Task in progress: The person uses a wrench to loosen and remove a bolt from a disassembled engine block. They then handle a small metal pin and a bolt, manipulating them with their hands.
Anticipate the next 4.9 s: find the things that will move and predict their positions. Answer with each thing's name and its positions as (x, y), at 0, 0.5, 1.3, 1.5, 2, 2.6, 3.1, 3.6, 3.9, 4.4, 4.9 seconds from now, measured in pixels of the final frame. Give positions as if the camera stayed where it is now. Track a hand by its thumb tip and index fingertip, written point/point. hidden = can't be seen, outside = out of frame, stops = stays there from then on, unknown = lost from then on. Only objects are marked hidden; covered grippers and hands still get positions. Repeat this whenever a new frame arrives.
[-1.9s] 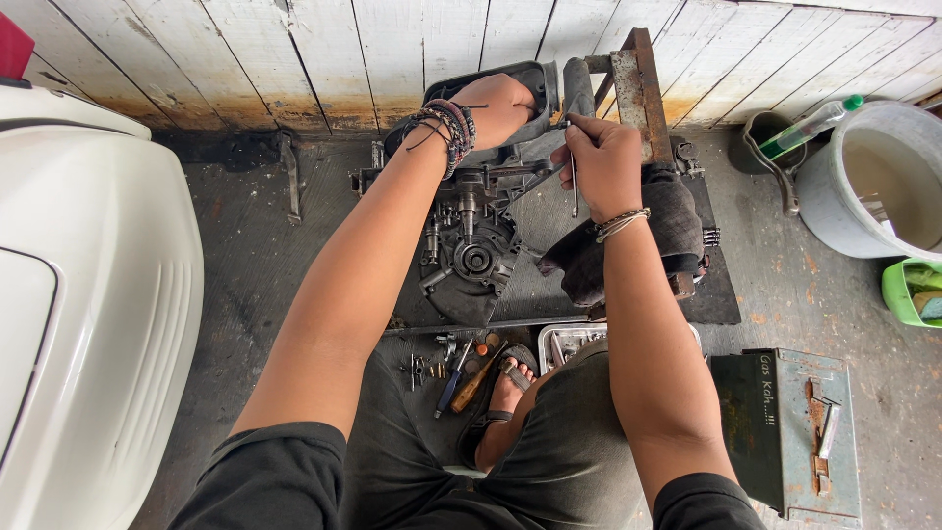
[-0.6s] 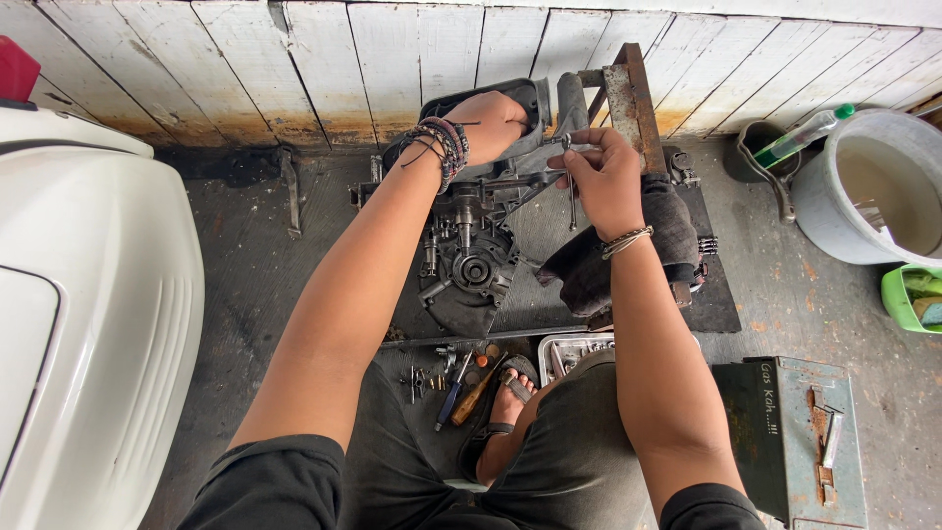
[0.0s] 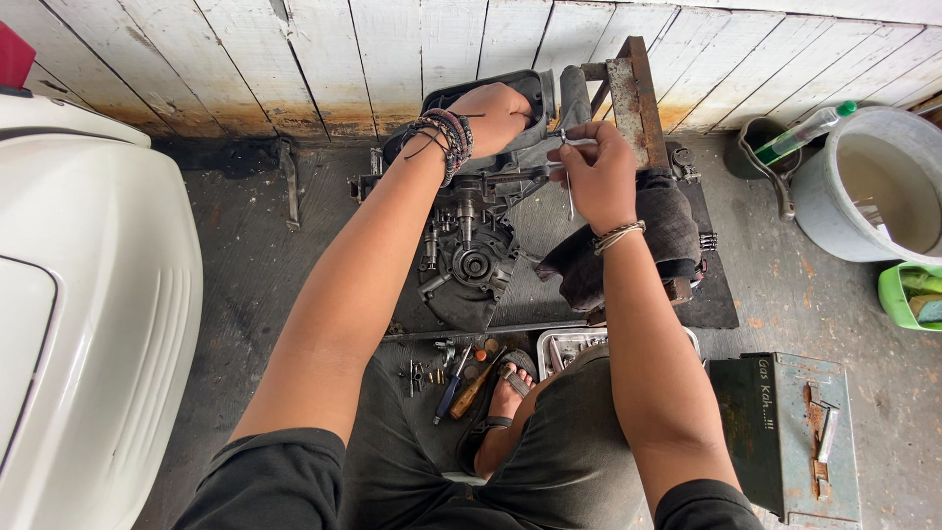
left hand: (521, 119)/(499, 123) (524, 119)/(501, 127) (522, 119)/(500, 124) (522, 119)/(500, 125) (522, 120)/(501, 125) (526, 119)/(501, 127) (525, 118)/(502, 127) (521, 108)/(502, 123) (545, 168)/(536, 170) (546, 184)/(562, 196) (549, 187)/(562, 199)
right hand: (568, 146)/(570, 140) (570, 157)/(575, 144) (567, 146)/(564, 134) (567, 148)/(567, 134) (572, 156)/(576, 140) (562, 159)/(567, 147) (560, 153)/(564, 147) (557, 151)/(571, 132) (560, 150)/(566, 128) (557, 150)/(565, 128) (575, 119)/(568, 140)

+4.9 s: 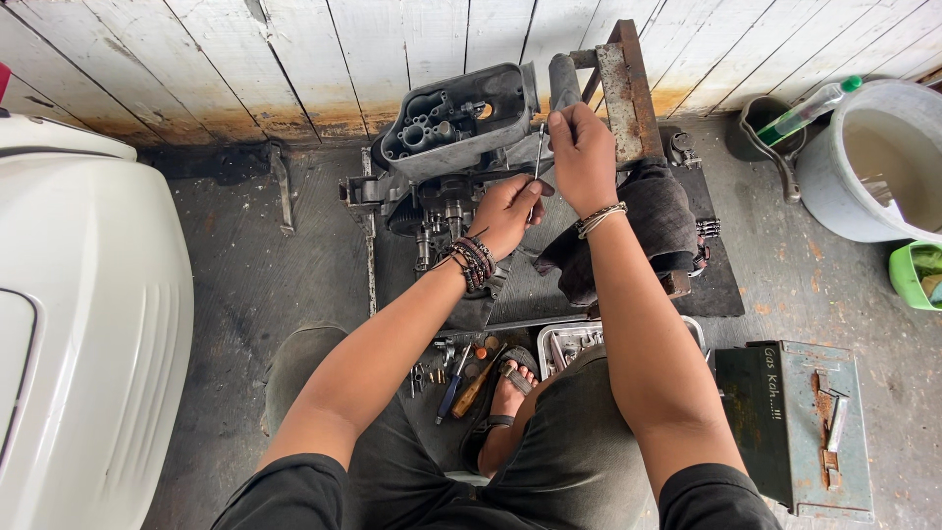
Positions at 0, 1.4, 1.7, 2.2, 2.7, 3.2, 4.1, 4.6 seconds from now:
small silver wrench: (536, 171) (535, 175) (546, 175) (547, 153) (570, 123) (564, 121) (555, 163) (556, 167)
left hand: (536, 183)/(551, 194) (539, 177)/(553, 201) (541, 177)/(550, 200) (529, 177)/(537, 184) (505, 148)/(523, 155) (503, 147)/(522, 158) (493, 138)/(508, 118) (494, 141)/(509, 116)
right hand: (559, 111)/(553, 133) (538, 138)/(536, 148) (546, 139)/(542, 141) (555, 145)/(547, 142) (550, 116)/(546, 137) (550, 124)/(546, 136) (551, 141)/(549, 119) (549, 144)/(549, 124)

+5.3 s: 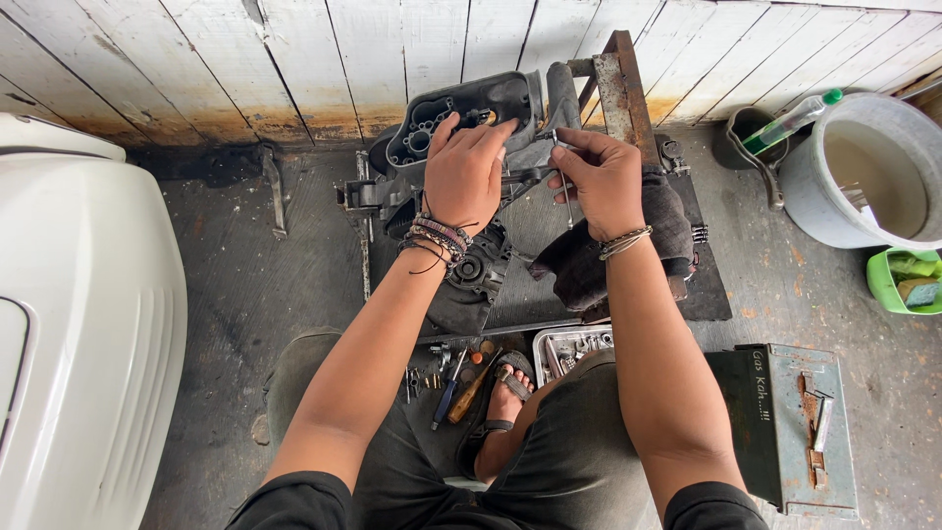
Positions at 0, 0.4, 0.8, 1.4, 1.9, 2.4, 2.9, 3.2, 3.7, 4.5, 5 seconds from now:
small silver wrench: (564, 181) (549, 181) (556, 165) (560, 185) (560, 183) (567, 176) (565, 182) (563, 180) (557, 163) (572, 136) (616, 137)
left hand: (500, 146)/(515, 120) (504, 146)/(515, 123) (513, 154)/(515, 123) stops
right hand: (555, 151)/(559, 136) (551, 149)/(558, 136) (553, 154)/(561, 135) (554, 153)/(559, 142) (556, 150)/(559, 138) (561, 159)/(567, 140) (554, 153)/(559, 141) (552, 144)/(555, 142) (553, 155)/(556, 131) (545, 121)/(548, 153) (595, 126)/(592, 148)

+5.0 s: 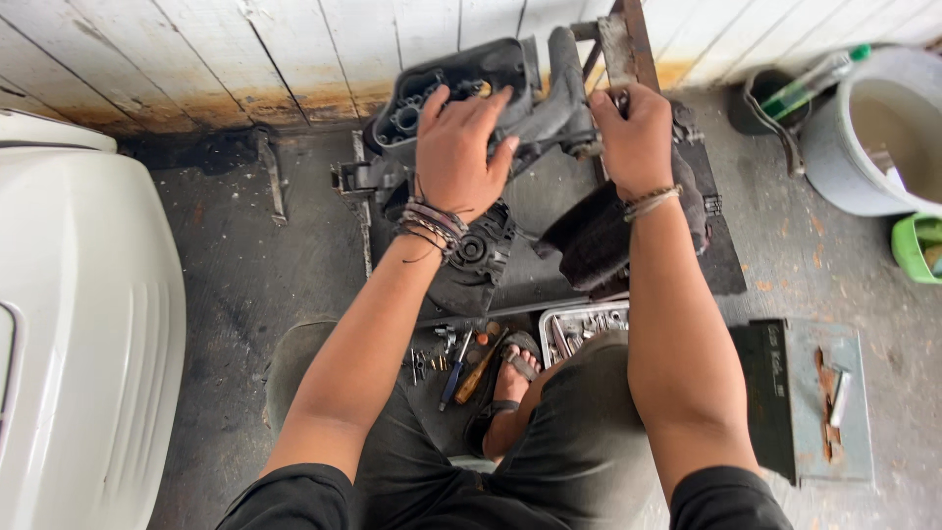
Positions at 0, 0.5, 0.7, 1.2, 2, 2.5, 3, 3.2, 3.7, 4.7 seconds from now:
small silver wrench: (620, 103) (609, 103) (578, 113) (561, 197) (544, 190) (542, 196) (548, 167) (549, 166) (548, 174) (556, 169)
metal bolt: (538, 105) (537, 109) (537, 110) (522, 156) (502, 168) (491, 175) (491, 172) (491, 166) (493, 160) (498, 171)
left hand: (515, 130)/(510, 93) (514, 131)/(510, 91) (528, 133)/(527, 101) (508, 160)/(510, 155) (494, 169)/(499, 153) (489, 171)/(489, 166) (495, 178)/(495, 166) (489, 168)/(493, 163) (486, 166)/(493, 151) (497, 175)/(496, 168)
right hand: (597, 92)/(593, 116) (581, 91)/(582, 109) (547, 100)/(556, 129) (541, 135)/(542, 166) (505, 174)/(502, 164) (509, 179)/(501, 167) (512, 171)/(524, 170) (518, 170)/(519, 166) (509, 172)/(515, 165) (522, 161)/(525, 164)

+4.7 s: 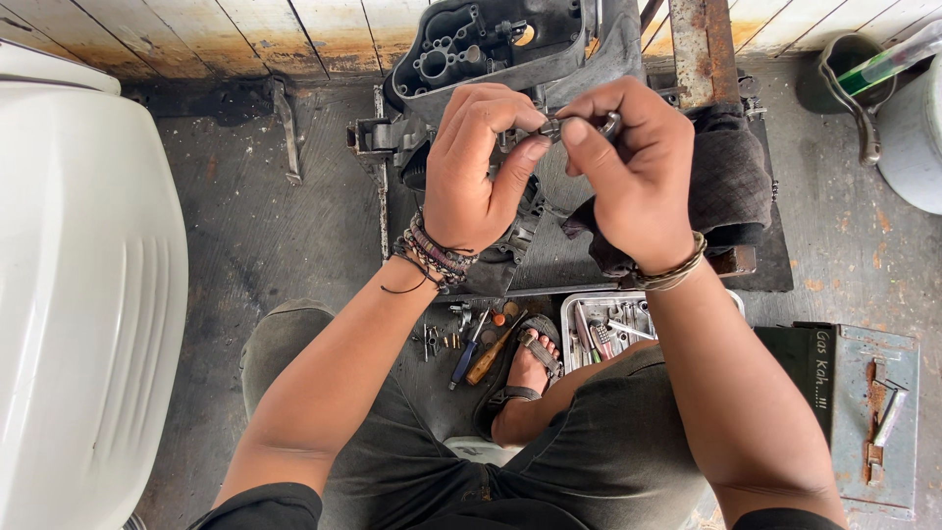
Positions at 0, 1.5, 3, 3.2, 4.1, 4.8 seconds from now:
small silver wrench: (611, 132) (578, 133) (593, 139) (592, 142) (590, 140) (576, 182)
right hand: (569, 119)/(571, 124) (545, 128)/(546, 137) (544, 132)/(555, 121) (544, 135)/(554, 124) (541, 134)/(553, 120) (565, 116)/(569, 150)

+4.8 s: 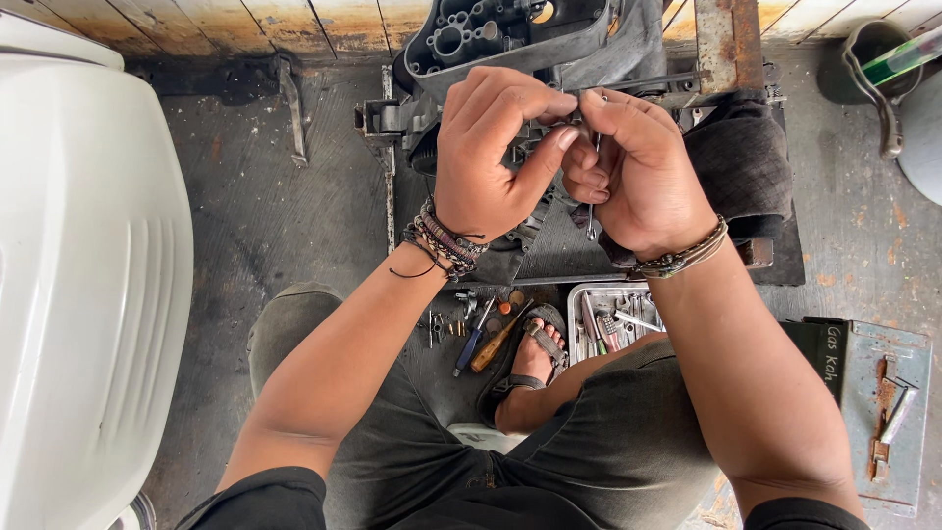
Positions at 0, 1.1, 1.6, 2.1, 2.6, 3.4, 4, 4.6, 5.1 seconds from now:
small silver wrench: (595, 169) (585, 175) (538, 217) (474, 245) (503, 303) hidden hidden (487, 348) (487, 348)
metal bolt: (565, 118) (560, 134) (499, 176) (451, 254) (447, 288) (449, 288) (461, 273) hidden hidden
small hollow metal pin: (577, 118) (572, 138) hidden hidden hidden hidden hidden hidden hidden
blue-handled screwdriver: (473, 340) (473, 340) (473, 340) (473, 340) (473, 340) (473, 340) (482, 336) (510, 313) (512, 310)
left hand: (567, 121)/(565, 113) (567, 135)/(561, 124) (501, 183)/(500, 169) (454, 255)/(456, 258) (452, 289)/(447, 288) (450, 289)/(450, 287) (462, 273)/(463, 272) (485, 281)/(485, 282) (493, 253)/(499, 259)
right hand: (585, 99)/(588, 135) (578, 109)/(583, 148) (508, 153)/(523, 181) (470, 231)/(481, 252) (503, 304)/(505, 303) (490, 314)/(506, 315) (493, 290)/(487, 293) (497, 282)/(496, 289) (502, 270)/(501, 273)

